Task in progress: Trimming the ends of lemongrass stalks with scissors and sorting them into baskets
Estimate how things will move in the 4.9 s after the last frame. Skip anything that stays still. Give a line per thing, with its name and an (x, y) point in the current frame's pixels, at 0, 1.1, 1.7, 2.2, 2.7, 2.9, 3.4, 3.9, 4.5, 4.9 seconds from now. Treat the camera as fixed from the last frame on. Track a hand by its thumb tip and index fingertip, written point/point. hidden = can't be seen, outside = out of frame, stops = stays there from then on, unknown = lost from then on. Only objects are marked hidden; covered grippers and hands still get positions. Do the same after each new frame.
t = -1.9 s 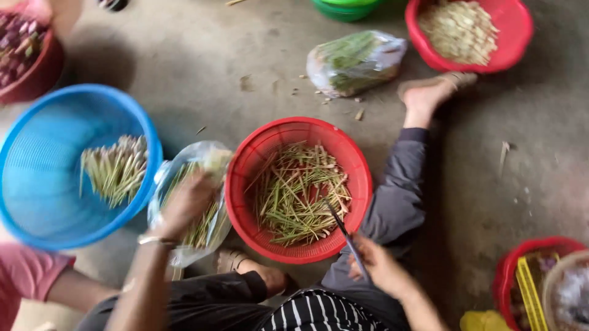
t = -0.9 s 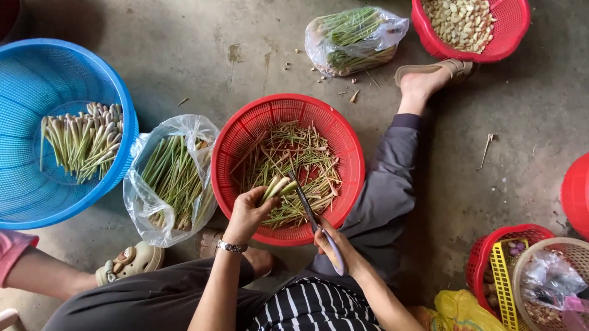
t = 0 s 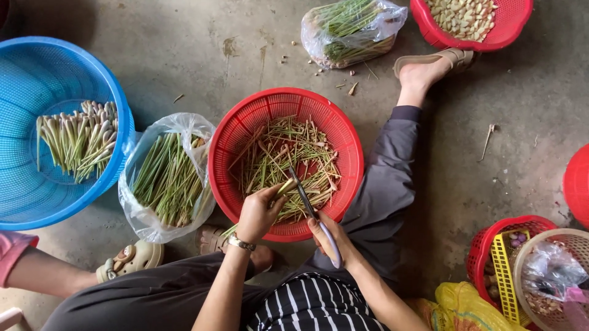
purple-handled scissors: (313, 215) (299, 201) (324, 202) (313, 203) (309, 195) (325, 180) (334, 184) (327, 190) (321, 223) (319, 223)
bunch of lemongrass stalks: (273, 197) (253, 167) (158, 154) (161, 157) (245, 175) (280, 201) (287, 213) (287, 210) (272, 193) (275, 195)
left hand: (285, 200)/(284, 187) (252, 166)/(257, 160) (165, 162)/(166, 157) (168, 164)/(164, 164) (245, 190)/(250, 181) (283, 212)/(287, 210) (290, 225)/(288, 232) (296, 213)/(297, 217) (282, 194)/(278, 202) (286, 197)/(281, 206)
right hand: (310, 219)/(309, 230) (309, 197)/(291, 213) (313, 217)/(314, 212) (301, 217)/(302, 211) (297, 200)/(299, 197) (301, 193)/(306, 193) (302, 197)/(313, 180) (298, 201)/(309, 196) (313, 222)/(309, 214) (309, 224)/(311, 221)

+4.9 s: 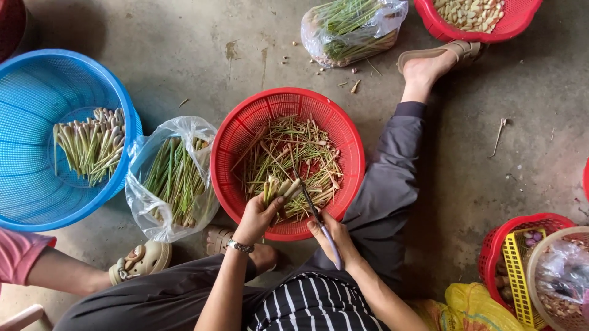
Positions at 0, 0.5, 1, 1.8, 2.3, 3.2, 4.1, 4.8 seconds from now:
purple-handled scissors: (319, 222) (321, 222) (317, 217) (338, 202) (332, 189) (292, 213) (443, 183) (417, 178)
bunch of lemongrass stalks: (273, 195) (269, 198) (272, 201) (275, 192) (254, 169) (241, 181) (130, 150) hidden
left hand: (284, 198)/(280, 206) (275, 204)/(276, 185) (279, 203)/(284, 183) (286, 203)/(282, 208) (269, 162)/(270, 160) (228, 175)/(232, 168) (138, 162)/(138, 162) (194, 143)/(189, 145)
right hand: (309, 223)/(313, 221) (315, 232)/(319, 232) (307, 227)/(313, 216) (325, 210)/(333, 208) (315, 192)/(324, 180) (301, 212)/(281, 223) (431, 185)/(430, 206) (407, 178)/(403, 181)

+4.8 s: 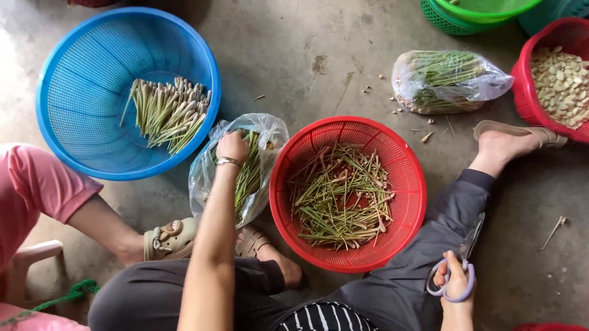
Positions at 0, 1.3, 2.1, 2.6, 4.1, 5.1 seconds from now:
purple-handled scissors: (463, 257) (360, 255) (368, 251) (337, 268) (360, 252) (341, 254)
bunch of lemongrass stalks: hidden (332, 210) (319, 201) (293, 191) (216, 162) (310, 218)
left hand: (248, 142)/(241, 142) (332, 222)/(335, 206) (323, 213)/(327, 209) (279, 183)/(286, 171) (227, 167)/(219, 163) (318, 234)/(314, 226)
right hand: (452, 254)/(446, 255) (345, 251)/(352, 234) (354, 252)/(357, 250) (345, 273)/(326, 270) (353, 259)/(348, 265) (335, 259)/(331, 247)

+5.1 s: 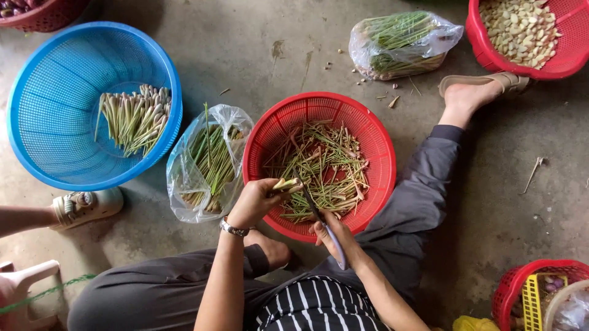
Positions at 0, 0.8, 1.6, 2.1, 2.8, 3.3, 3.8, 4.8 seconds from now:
purple-handled scissors: (319, 219) (307, 221) (325, 213) (296, 226) (318, 218) (323, 220) (326, 213) (315, 209)
bunch of lemongrass stalks: (281, 187) (244, 164) (206, 150) (221, 161) (242, 184) (283, 193) (282, 197) (196, 147)
left hand: (289, 200)/(287, 194) (251, 165)/(255, 160) (212, 152)/(211, 154) (231, 153)/(224, 151) (256, 176)/(252, 167) (286, 197)/(296, 178) (282, 200)/(292, 187) (209, 146)/(208, 144)
right hand: (312, 223)/(311, 215) (313, 223)/(297, 229) (319, 216)/(317, 226) (301, 230)/(290, 232) (315, 216)/(308, 230) (307, 224)/(314, 210) (314, 220)/(320, 215) (307, 213)/(308, 217)

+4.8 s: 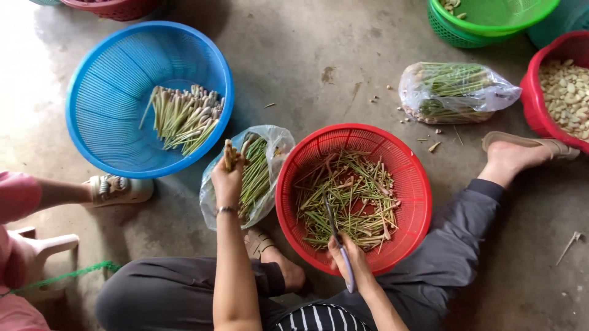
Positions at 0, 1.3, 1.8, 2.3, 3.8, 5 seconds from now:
purple-handled scissors: (338, 239) (323, 252) (290, 223) (295, 193) (333, 201) (330, 252)
bunch of lemongrass stalks: (230, 158) (258, 204) (233, 187) (219, 180) (262, 234) (296, 226)
open clear plastic bag of lemongrass: (247, 175) (247, 175) (247, 175) (237, 186) (231, 195) (231, 195)
left hand: (242, 159)/(241, 156) (261, 194)/(268, 187) (247, 188)/(243, 187) (224, 186)/(224, 180) (271, 253)/(270, 242) (300, 239)/(303, 228)
right hand: (329, 243)/(328, 245) (331, 258)/(311, 258) (286, 221)/(284, 235) (296, 187)/(287, 200) (310, 210)/(317, 202) (320, 255)/(325, 253)

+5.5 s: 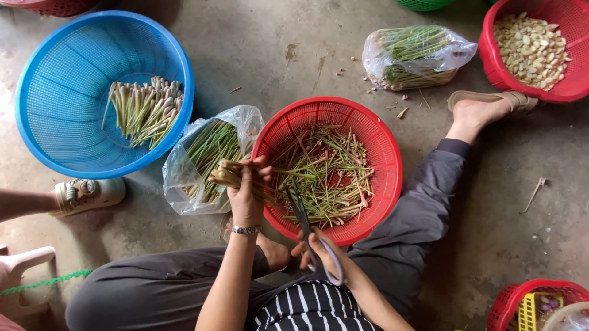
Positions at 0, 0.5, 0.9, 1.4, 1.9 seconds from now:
purple-handled scissors: (306, 230) (336, 214) (338, 216) (293, 215) (332, 209)
bunch of lemongrass stalks: (241, 177) (222, 150) (230, 152) (227, 171) (181, 129)
left hand: (247, 170)/(249, 160) (238, 154)/(231, 146) (232, 159)/(233, 157) (233, 162)/(236, 155) (191, 141)/(185, 127)
right hand: (315, 236)/(298, 240) (337, 217)/(325, 229) (335, 220)/(328, 230) (304, 218)/(283, 227) (323, 218)/(328, 215)

